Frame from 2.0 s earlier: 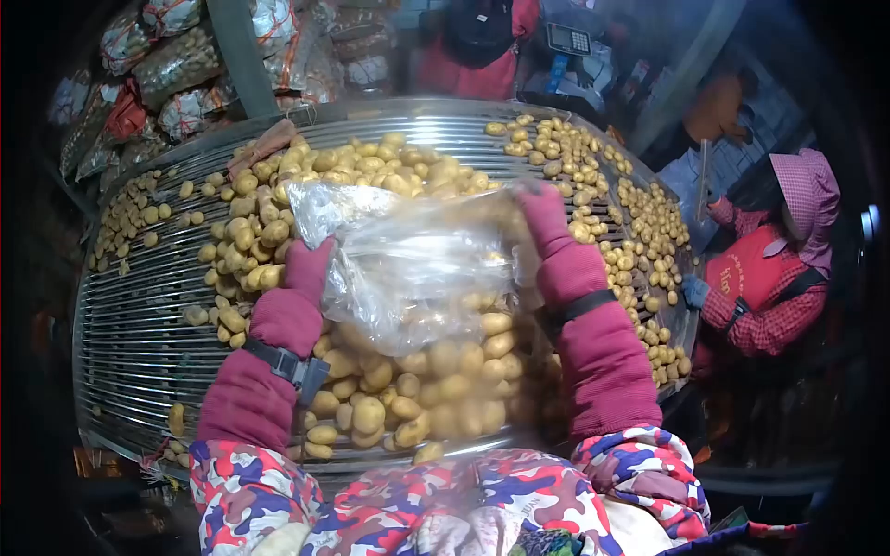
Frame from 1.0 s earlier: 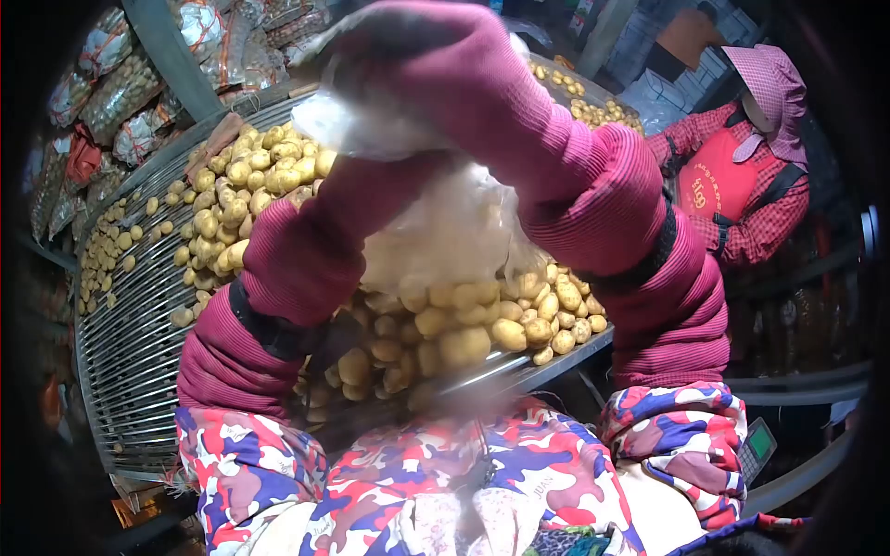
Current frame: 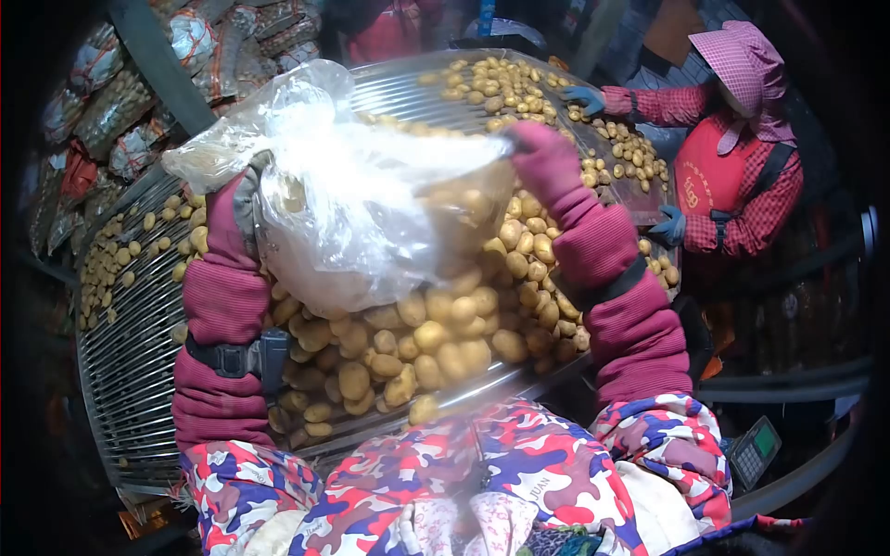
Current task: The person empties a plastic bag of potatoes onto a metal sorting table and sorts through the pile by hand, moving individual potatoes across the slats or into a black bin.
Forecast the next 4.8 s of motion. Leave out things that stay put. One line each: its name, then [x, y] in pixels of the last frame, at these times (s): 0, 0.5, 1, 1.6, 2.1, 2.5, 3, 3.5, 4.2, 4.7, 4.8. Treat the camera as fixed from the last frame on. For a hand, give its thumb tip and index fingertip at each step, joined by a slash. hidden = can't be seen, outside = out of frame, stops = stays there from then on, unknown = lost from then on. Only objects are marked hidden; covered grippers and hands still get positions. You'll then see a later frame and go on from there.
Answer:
clear plastic bag: [348, 188] [358, 120] [339, 104] outside [384, 184] [383, 284] [321, 355] [233, 407] [273, 519] [167, 442] [154, 413]
left hand: [261, 167]/[274, 154] [256, 137]/[269, 121] [280, 90]/[277, 70] [378, 185]/[388, 157] [389, 260]/[421, 260] [342, 341]/[363, 324] [284, 349]/[292, 329] [344, 359]/[341, 343] [274, 427]/[250, 397] [178, 476]/[148, 431] [215, 452]/[196, 413]
right hand: [507, 148]/[499, 134] outside outside [620, 37]/[596, 27] [382, 224]/[363, 211] [402, 315]/[381, 302] [364, 377]/[338, 367] [331, 421]/[271, 385] [309, 431]/[290, 411] [207, 414]/[191, 382] [190, 406]/[174, 372]

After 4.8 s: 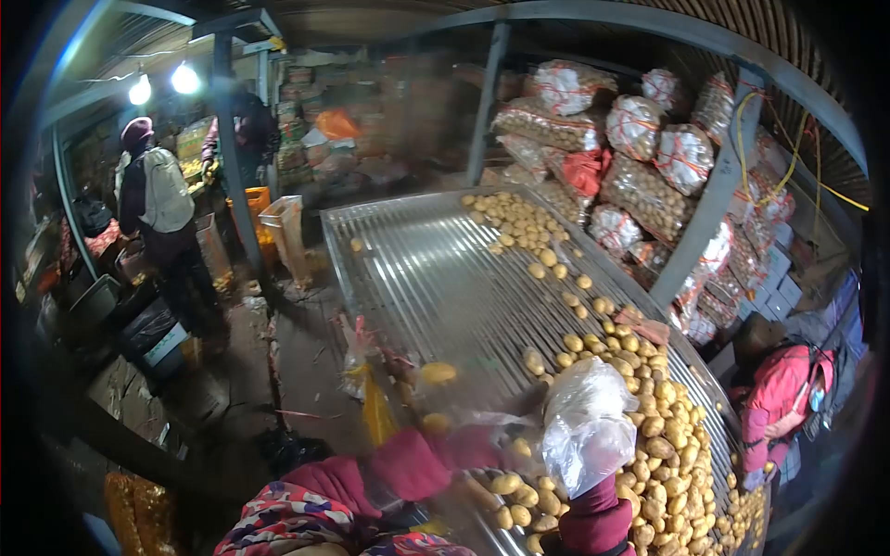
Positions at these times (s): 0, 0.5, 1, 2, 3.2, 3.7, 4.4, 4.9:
clear plastic bag: [587, 424] [518, 398] [554, 422] [394, 239] stops
left hand: [526, 466]/[533, 430] [502, 401]/[504, 379] [534, 433]/[543, 411] [441, 318]/[436, 322] [462, 435]/[476, 410] [463, 427]/[473, 402] [464, 430]/[471, 413] [590, 496]/[610, 476]
right hand: [563, 438]/[572, 408] [488, 447]/[490, 417] [506, 438]/[512, 420] [504, 487]/[513, 467] outside/[401, 543] outside outside outside

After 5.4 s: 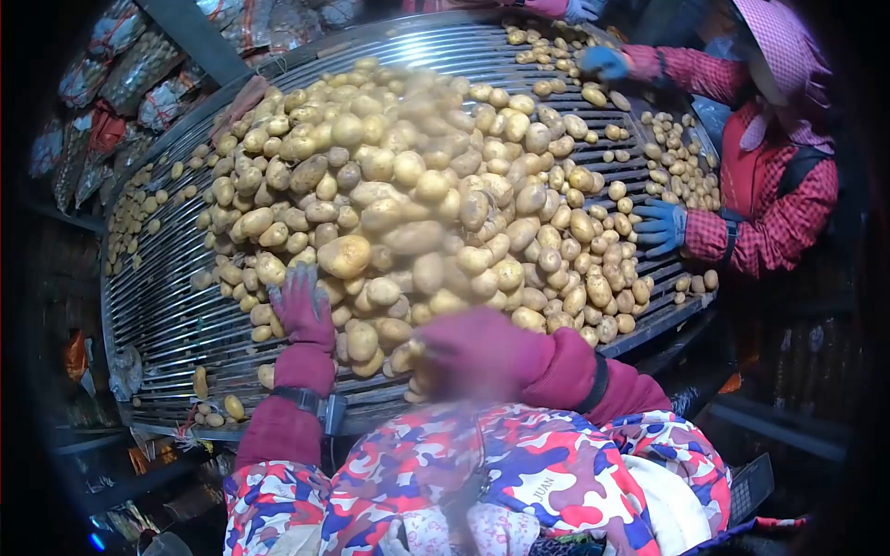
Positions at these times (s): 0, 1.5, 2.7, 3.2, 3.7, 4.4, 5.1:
left hand: [323, 294]/[312, 267] [321, 294]/[308, 270] [333, 361]/[304, 338] [329, 384]/[304, 369] [331, 384]/[307, 372] [303, 362]/[277, 336] [246, 279]/[231, 262]
right hand: [432, 365]/[422, 339] [485, 284]/[478, 249] [327, 293]/[300, 261] [334, 282]/[304, 257] [314, 292]/[284, 269] [355, 227]/[335, 196] [354, 226]/[340, 197]

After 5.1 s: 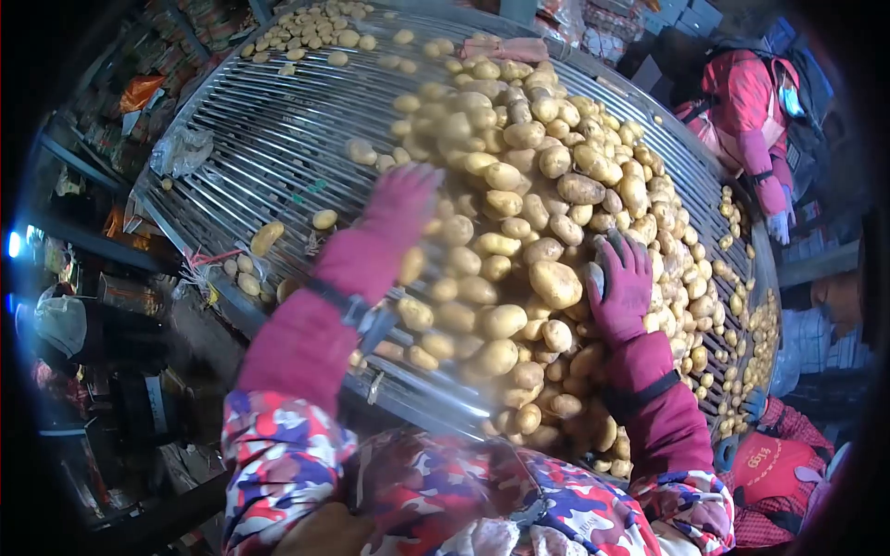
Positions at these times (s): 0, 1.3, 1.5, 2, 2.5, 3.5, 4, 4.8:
handful of dark and yellow potatoes: hidden hidden hidden hidden hidden hidden [450, 358] [541, 378]
left hand: [433, 205]/[435, 176] [357, 198]/[367, 177] [359, 224]/[370, 209] [370, 273]/[389, 259] [378, 216]/[390, 183] [380, 245]/[376, 220] [418, 322]/[452, 314] [541, 356]/[555, 329]
right hand: [593, 272]/[605, 241] [591, 271]/[607, 239] [596, 271]/[606, 237] [595, 272]/[606, 238] [596, 271]/[606, 237] [594, 267]/[606, 239] [586, 302]/[597, 275] [593, 243]/[603, 225]

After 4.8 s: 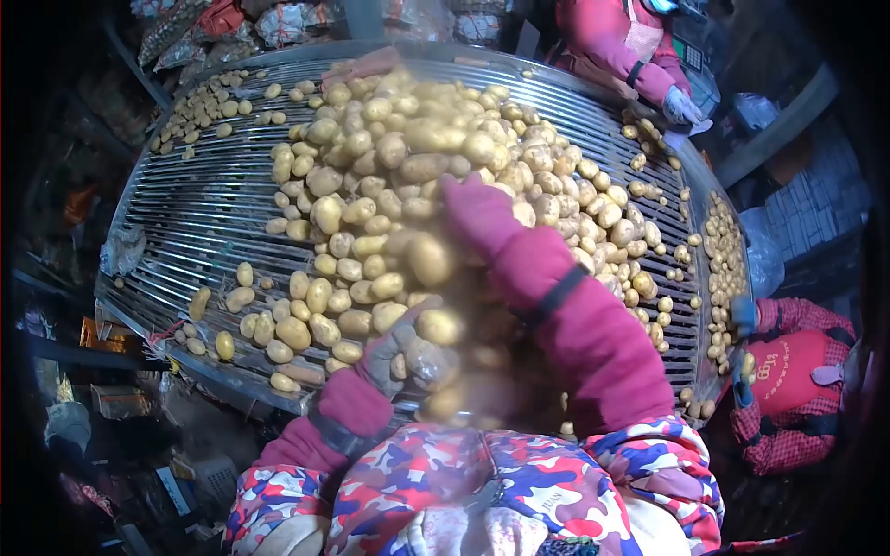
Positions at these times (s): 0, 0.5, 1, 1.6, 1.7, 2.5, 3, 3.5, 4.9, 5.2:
handful of dark and yellow potatoes: [428, 353] [431, 352] [441, 359] [443, 366] [445, 370] [439, 369] [440, 372] [426, 355] [571, 374] [572, 353]
left hand: [412, 332]/[434, 303] [387, 312]/[436, 304] [419, 306]/[459, 312] [420, 335]/[432, 333] [426, 343]/[442, 337] [432, 347]/[453, 335] [427, 344]/[453, 332] [427, 347]/[460, 337] [577, 343]/[585, 338] [572, 316]/[587, 322]
right hand: [448, 211]/[451, 190] [486, 246]/[478, 215] [452, 352]/[450, 305] [402, 258]/[408, 245] [405, 266]/[417, 254] [440, 210]/[438, 189] [449, 237]/[447, 227] [370, 211]/[375, 199] [583, 367]/[590, 327] [654, 369]/[670, 339]

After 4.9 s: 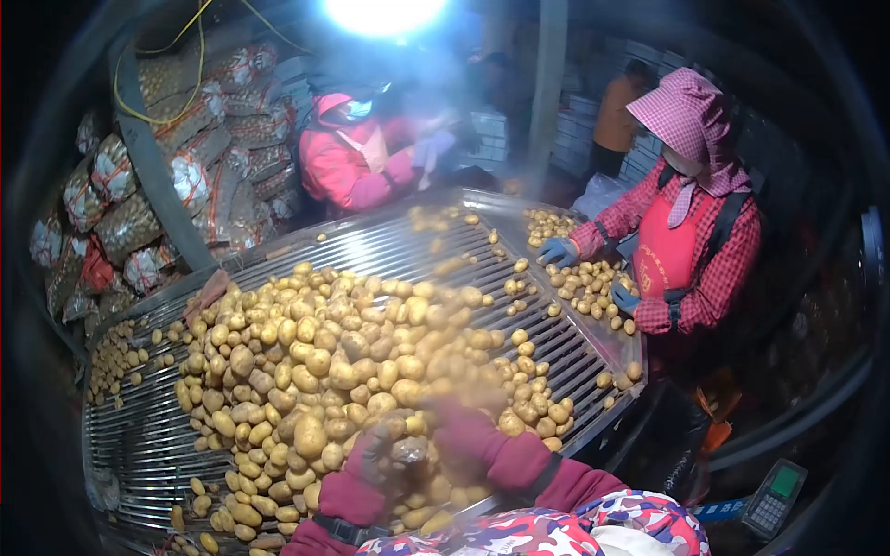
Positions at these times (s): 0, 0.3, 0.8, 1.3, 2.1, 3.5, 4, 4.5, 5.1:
handful of dark and yellow potatoes: [409, 448] [420, 432] [441, 442] [437, 451] outside hidden hidden hidden hidden
handful of small potatoes: hidden [506, 425] [564, 516] outside hidden hidden hidden hidden hidden
left hand: [389, 425]/[407, 417] [394, 408]/[418, 403] [449, 445]/[456, 425] [445, 433]/[446, 411] [611, 542]/[607, 549] [500, 406]/[521, 375] [450, 361]/[456, 322] [513, 369]/[524, 346] [497, 366]/[509, 346]
right hand: [438, 436]/[425, 406] [489, 400]/[492, 368] [567, 512]/[566, 490] outside outside [550, 424]/[559, 397] stops

